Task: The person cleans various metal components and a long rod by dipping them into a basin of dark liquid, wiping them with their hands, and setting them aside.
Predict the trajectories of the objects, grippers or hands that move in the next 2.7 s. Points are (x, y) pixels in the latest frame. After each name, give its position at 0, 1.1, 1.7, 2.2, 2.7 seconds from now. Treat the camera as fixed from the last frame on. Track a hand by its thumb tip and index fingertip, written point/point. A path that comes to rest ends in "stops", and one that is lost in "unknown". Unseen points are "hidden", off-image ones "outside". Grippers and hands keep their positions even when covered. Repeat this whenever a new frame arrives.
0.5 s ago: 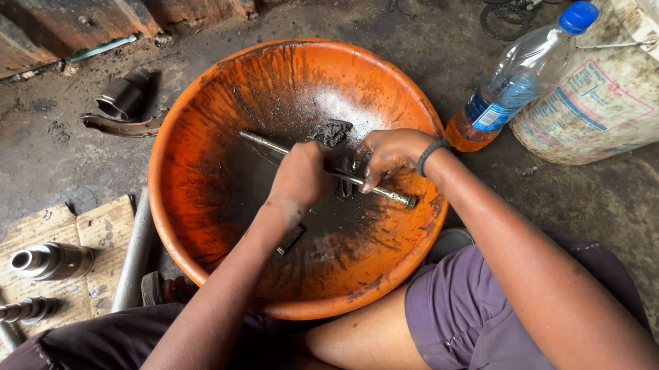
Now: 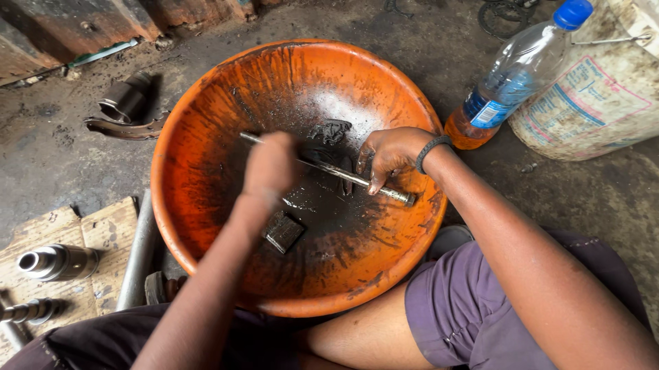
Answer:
long steel rod with threaded end: (327, 169) (333, 168) (297, 155) (296, 149) (295, 149)
left hand: (294, 159)/(300, 149) (253, 139)/(250, 134) (264, 145)/(266, 143) (272, 150)/(272, 149) (293, 153)/(294, 151)
right hand: (376, 191)/(367, 167) (345, 187)/(343, 167) (340, 176)/(344, 161) (345, 170)/(343, 155) (337, 171)/(339, 152)

